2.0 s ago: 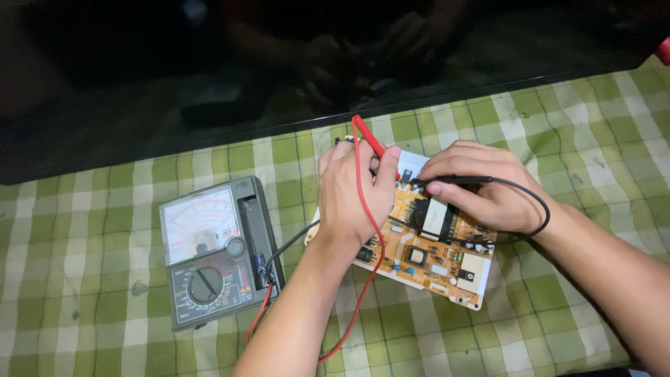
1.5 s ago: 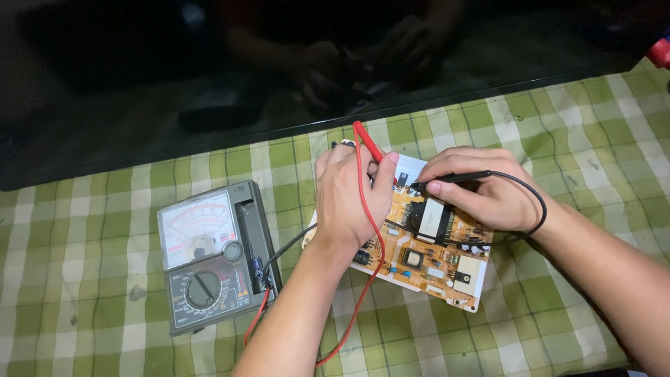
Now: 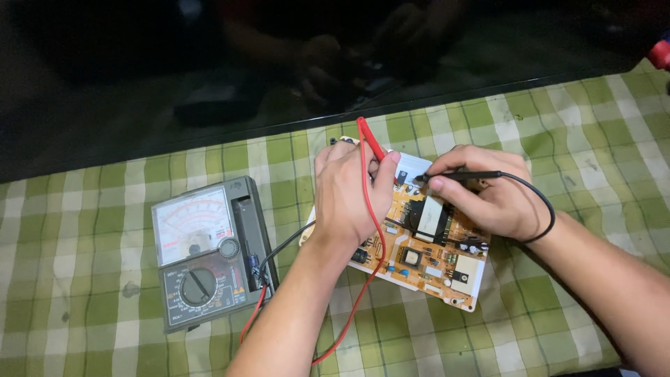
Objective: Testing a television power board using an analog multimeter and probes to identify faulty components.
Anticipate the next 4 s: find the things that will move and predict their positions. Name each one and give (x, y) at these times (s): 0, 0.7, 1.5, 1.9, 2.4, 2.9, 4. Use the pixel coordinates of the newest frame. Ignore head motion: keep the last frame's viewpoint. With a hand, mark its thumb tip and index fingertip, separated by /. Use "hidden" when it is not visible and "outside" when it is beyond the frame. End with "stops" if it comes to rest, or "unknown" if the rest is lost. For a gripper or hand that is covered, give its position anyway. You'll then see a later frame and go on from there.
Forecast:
black multimeter probe: (461, 175) (441, 182) (436, 195) (418, 238) stops
right hand: (434, 180)/(428, 173) (420, 182)/(410, 185) (413, 193)/(410, 193) (405, 222)/(403, 208) (403, 224)/(397, 207) (404, 227)/(395, 205) (402, 230)/(396, 205)

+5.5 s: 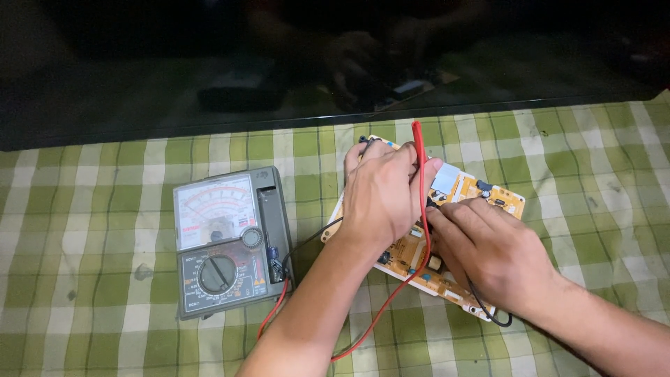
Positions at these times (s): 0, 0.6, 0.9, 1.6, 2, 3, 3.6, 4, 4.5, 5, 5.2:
red multimeter probe: (421, 152) (443, 165) (440, 164) (352, 124) (355, 125) (340, 130) stops
black multimeter probe: (448, 249) hidden hidden (470, 214) (478, 219) (501, 170) (502, 170) (502, 172) (498, 188) (492, 212) (488, 212)
left hand: (437, 161)/(413, 180) (449, 175)/(430, 171) (445, 174)/(428, 168) (363, 112)/(378, 125) (364, 112)/(381, 126) (345, 117)/(364, 128) stops
right hand: (436, 233)/(427, 211) (438, 233)/(429, 206) (436, 230)/(430, 207) (450, 214)/(443, 204) (458, 210)/(448, 223) (487, 164)/(481, 161) (487, 160)/(475, 165) (484, 160)/(475, 168) (479, 182)/(470, 180) (468, 215)/(457, 206) (461, 215)/(451, 206)

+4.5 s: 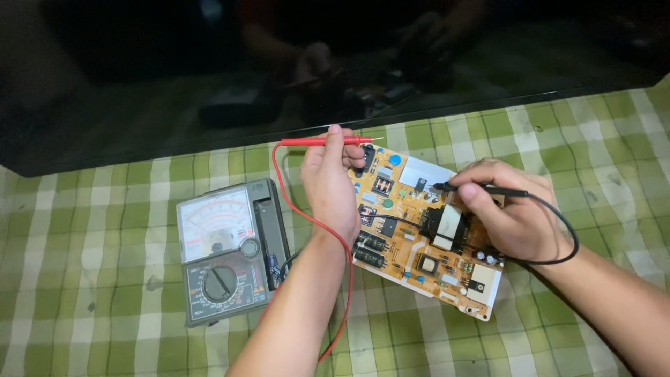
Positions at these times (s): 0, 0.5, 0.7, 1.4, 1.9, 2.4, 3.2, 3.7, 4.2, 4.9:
black multimeter probe: (484, 190) (475, 215) (471, 215) (467, 211) (462, 213) stops
right hand: (464, 185)/(457, 182) (451, 218)/(442, 209) (445, 219)/(436, 210) (451, 208)/(430, 203) (442, 209)/(433, 212) (439, 211)/(431, 206) (438, 214)/(432, 210) (436, 216)/(431, 208) (443, 213)/(436, 211) (438, 211)/(433, 207)

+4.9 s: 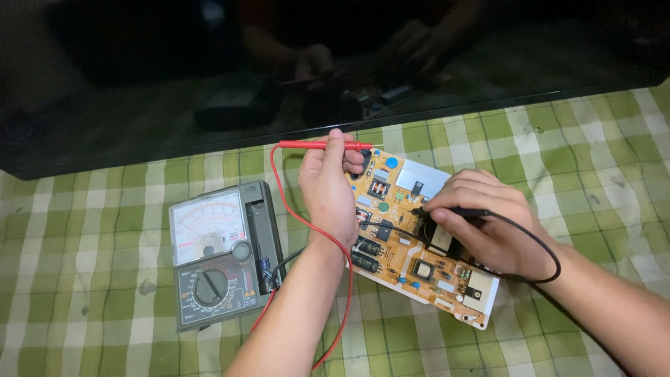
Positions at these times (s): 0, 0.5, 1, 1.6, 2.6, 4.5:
red multimeter probe: (328, 145) (328, 145) (327, 144) (328, 145) (322, 144) (151, 363)
left hand: (334, 132)/(353, 142) (334, 132)/(353, 142) (334, 132)/(353, 142) (335, 133)/(353, 143) (335, 134)/(349, 141) outside
right hand: (434, 215)/(429, 210) (431, 214)/(427, 208) (435, 217)/(430, 217) (430, 216)/(426, 210) (424, 248)/(417, 235) unknown

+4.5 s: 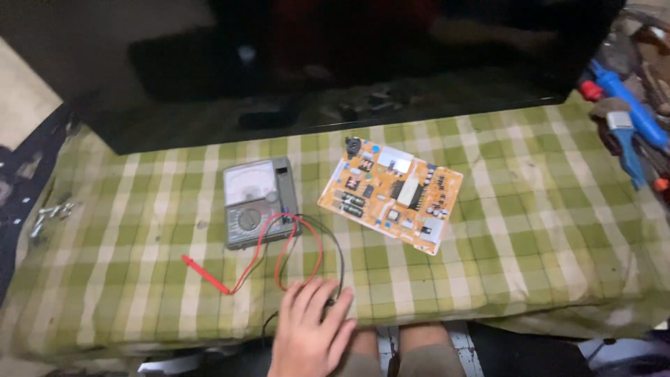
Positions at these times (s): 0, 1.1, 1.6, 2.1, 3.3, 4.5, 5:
black and orange utility knife: hidden hidden (469, 131) (435, 146) (418, 129) stops
left hand: (347, 316)/(343, 291) (278, 307)/(293, 287) (297, 360)/(267, 308) (353, 150)/(346, 134) (357, 156)/(347, 138) stops

